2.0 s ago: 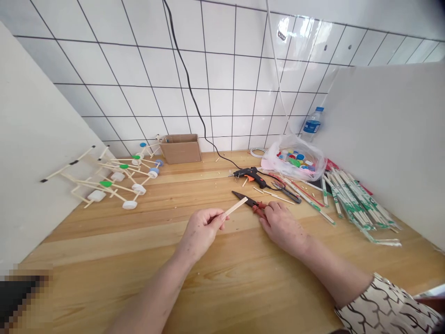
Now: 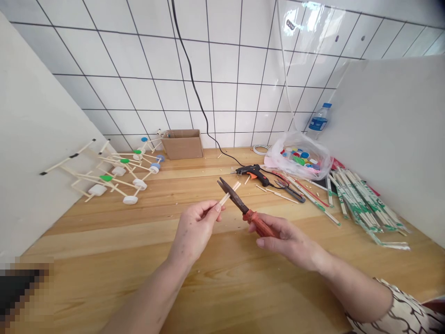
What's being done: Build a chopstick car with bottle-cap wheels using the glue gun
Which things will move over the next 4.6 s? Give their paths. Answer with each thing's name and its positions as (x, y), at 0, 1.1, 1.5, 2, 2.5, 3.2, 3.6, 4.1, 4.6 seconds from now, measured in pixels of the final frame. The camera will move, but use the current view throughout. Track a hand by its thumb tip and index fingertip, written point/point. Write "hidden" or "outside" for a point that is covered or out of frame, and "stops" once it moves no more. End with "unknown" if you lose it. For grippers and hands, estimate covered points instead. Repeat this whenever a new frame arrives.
red-handled scissors: (247, 213) (244, 222) stops
pair of wooden chopsticks: (225, 199) (231, 205) stops
left hand: (221, 206)/(224, 213) (226, 211)/(226, 224) (226, 213)/(227, 224) (228, 213)/(230, 222) (227, 212)/(227, 223) (230, 211)/(230, 224) (231, 211)/(227, 227) (231, 212)/(226, 227) (230, 212)/(228, 224)
right hand: (259, 243)/(251, 234) (258, 251)/(245, 242) (261, 248)/(257, 250) (259, 244)/(257, 248) (259, 246)/(256, 246) (257, 248)/(256, 245) (259, 248)/(257, 246) (261, 248)/(259, 246) (257, 249)/(255, 247)

